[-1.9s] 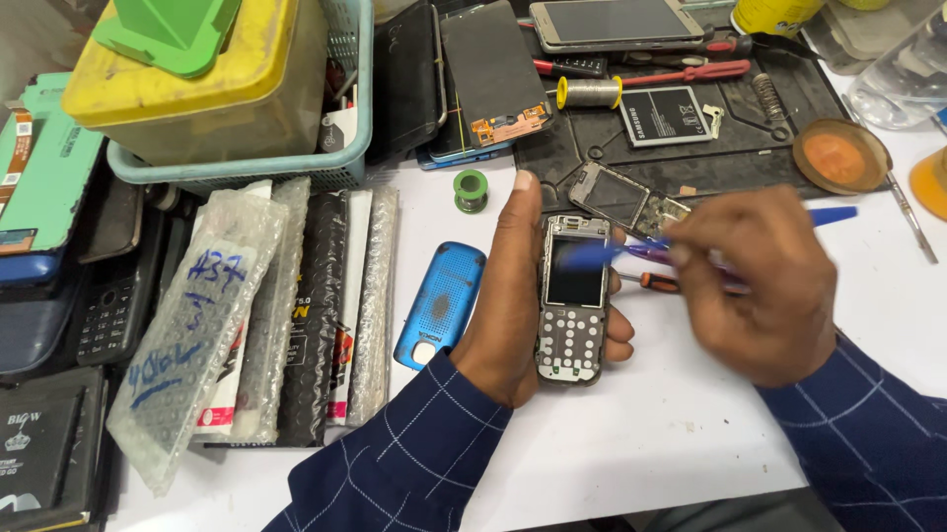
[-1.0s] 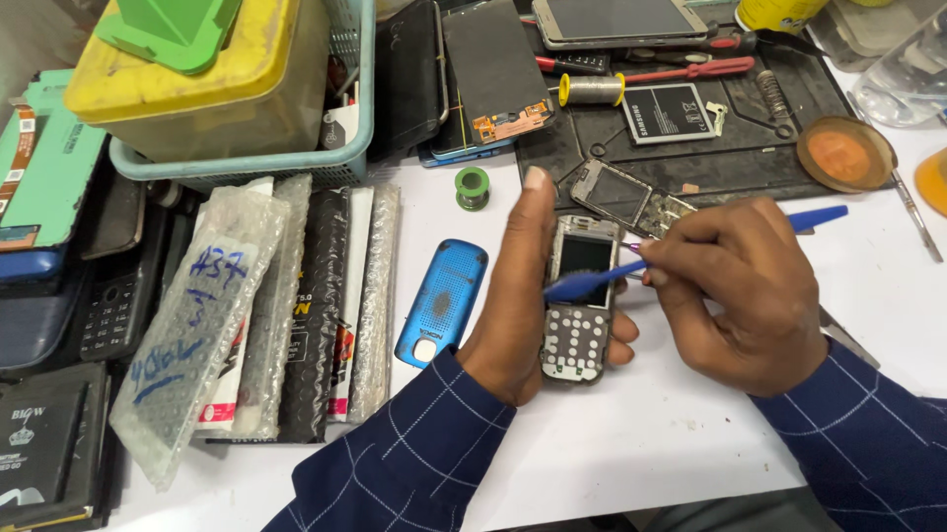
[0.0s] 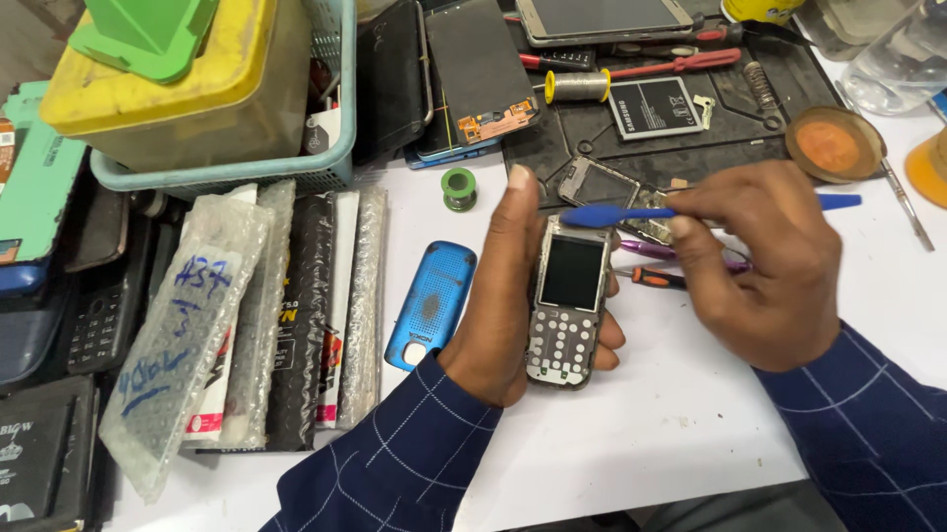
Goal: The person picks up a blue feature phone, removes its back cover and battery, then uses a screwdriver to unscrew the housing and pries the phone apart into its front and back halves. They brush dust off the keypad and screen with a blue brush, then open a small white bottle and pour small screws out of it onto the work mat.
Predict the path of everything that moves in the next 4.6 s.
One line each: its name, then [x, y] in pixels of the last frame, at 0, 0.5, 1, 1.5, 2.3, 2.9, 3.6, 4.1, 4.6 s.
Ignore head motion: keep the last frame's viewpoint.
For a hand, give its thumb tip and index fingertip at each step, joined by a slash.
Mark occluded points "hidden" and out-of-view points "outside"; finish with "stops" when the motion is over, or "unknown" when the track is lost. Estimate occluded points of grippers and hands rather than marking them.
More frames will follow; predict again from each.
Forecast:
opened feature phone body: [568, 301] [586, 318] [585, 313] [588, 317] [591, 321] [581, 328] [583, 334] [586, 345] [587, 344]
blue toothbrush: [710, 210] [718, 215] [869, 158] [858, 194] [802, 189] stops
orange and black screwdriver: [657, 278] [657, 278] [657, 278] [657, 278] [657, 278] [676, 284] [799, 234] [834, 304] [755, 273]
left hand: [511, 179]/[609, 248] [547, 192]/[629, 267] [621, 336]/[578, 247] [605, 353]/[601, 270] [611, 365]/[622, 229] [508, 293]/[544, 226] [607, 371]/[618, 257] [614, 393]/[627, 258] [615, 383]/[628, 250]
right hand: [681, 216]/[684, 202] [670, 225]/[673, 210] [827, 165]/[828, 166] [795, 192]/[794, 188] [816, 153]/[816, 146] [689, 308]/[681, 280] [809, 264]/[809, 231] [819, 307]/[848, 288] [730, 294]/[743, 268]

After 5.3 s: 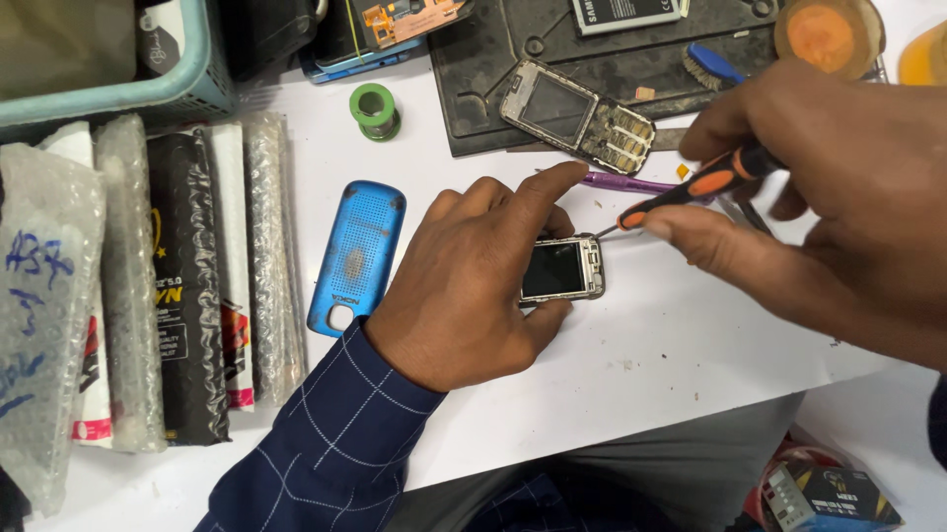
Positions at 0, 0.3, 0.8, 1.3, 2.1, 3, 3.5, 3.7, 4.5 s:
orange and black screwdriver: [695, 189] [673, 206] [714, 213] [632, 217] [621, 204] stops
phone front housing frame: [579, 118] [579, 118] [579, 118] [579, 118] [579, 118] [579, 118] [579, 108] [578, 110] [587, 87]
left hand: [560, 308]/[581, 165] [559, 305]/[580, 165] [551, 307]/[578, 173] [556, 298]/[570, 176] [505, 195]/[527, 152] [498, 261]/[527, 156] [492, 242]/[498, 139] [493, 243]/[498, 135] [511, 248]/[497, 128]
right hand: [679, 227]/[709, 146] [669, 243]/[682, 191] [722, 242]/[741, 214] [647, 248]/[657, 231] [688, 218]/[687, 190] [670, 160]/[672, 124] [581, 164]/[597, 85] [580, 167]/[594, 85] [622, 111]/[651, 43]

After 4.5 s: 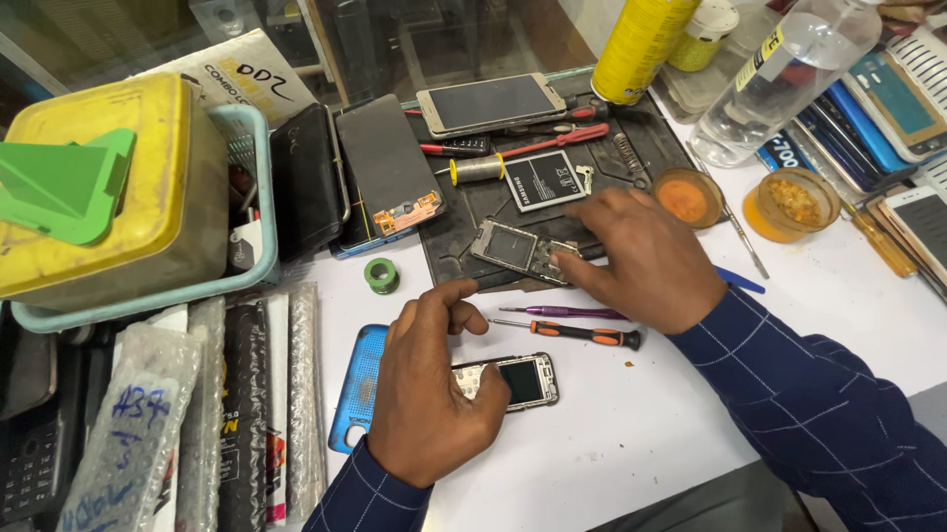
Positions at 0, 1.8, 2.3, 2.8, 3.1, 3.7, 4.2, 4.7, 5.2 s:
opened feature phone body: [506, 384] outside [944, 181] [598, 369] [544, 415] [559, 430] stops
small white bottle: hidden outside outside outside [802, 312] [638, 342] [593, 348] [575, 334] [581, 332]
red bottle cap: hidden hidden hidden outside [813, 282] [668, 296] [639, 334] [622, 339] [639, 328]
left hand: [487, 374]/[467, 286] outside [877, 231]/[896, 143] [581, 399]/[568, 319] [534, 438]/[526, 358] [607, 393]/[560, 276] [580, 383]/[569, 303] [555, 370]/[557, 291] [558, 371]/[562, 292]

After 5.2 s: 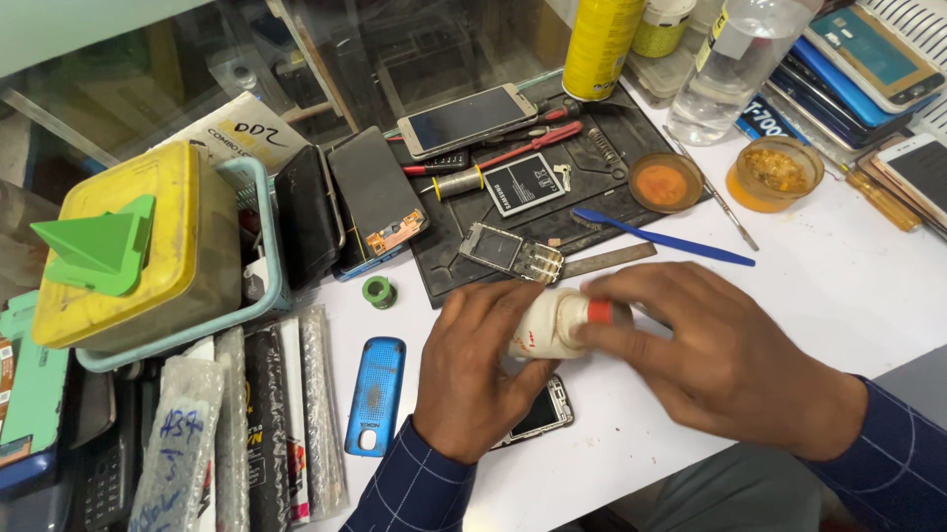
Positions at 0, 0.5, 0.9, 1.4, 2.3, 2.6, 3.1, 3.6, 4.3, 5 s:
small white bottle: [552, 324] [539, 312] [514, 302] [519, 317] [544, 324] [554, 340] [546, 341] [556, 344] [516, 312] [559, 341]
red bottle cap: [605, 313] [676, 272] [693, 273] stops
curved metal tweezers: [675, 326] [675, 326] [675, 326] [684, 294] [701, 301] stops
left hand: [549, 364]/[540, 287] [530, 347]/[515, 274] [513, 332]/[491, 264] [521, 337]/[500, 266] [525, 359]/[521, 279] [556, 382]/[530, 305] [561, 389]/[519, 286] [548, 388]/[544, 316] [486, 308]/[469, 272] [553, 385]/[516, 282]
right hand: [621, 363]/[585, 317] [673, 304]/[654, 260] [676, 302]/[676, 275] [680, 305]/[687, 284] [616, 322]/[607, 297] [644, 285]/[588, 315] [631, 304]/[575, 319] [627, 310]/[571, 330] [623, 327]/[572, 327] [638, 317]/[580, 321]

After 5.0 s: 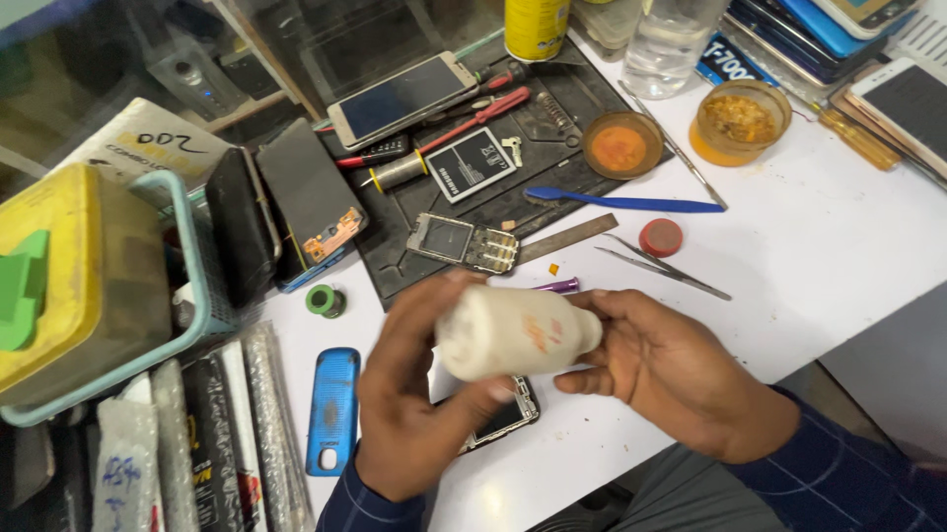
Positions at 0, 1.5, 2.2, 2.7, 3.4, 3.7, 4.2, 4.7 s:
small white bottle: [513, 331] [450, 301] [452, 304] [503, 324] [520, 342] [528, 350] [501, 315] [459, 294]
bunch of small metal bits: hidden [612, 331] [612, 336] [601, 354] [605, 367] [606, 359] [607, 347] [644, 287]
left hand: [509, 380]/[458, 274] [388, 318]/[395, 250] [407, 326]/[392, 247] [493, 354]/[446, 270] [508, 384]/[460, 288] [535, 412]/[484, 301] [461, 349]/[415, 252] [407, 321]/[388, 248]
right hand: [602, 291]/[544, 300] [656, 294]/[572, 307] [653, 307]/[577, 315] [616, 306]/[552, 326] [615, 311]/[548, 328] [612, 309]/[550, 326] [615, 307]/[561, 321] [606, 304]/[609, 309]

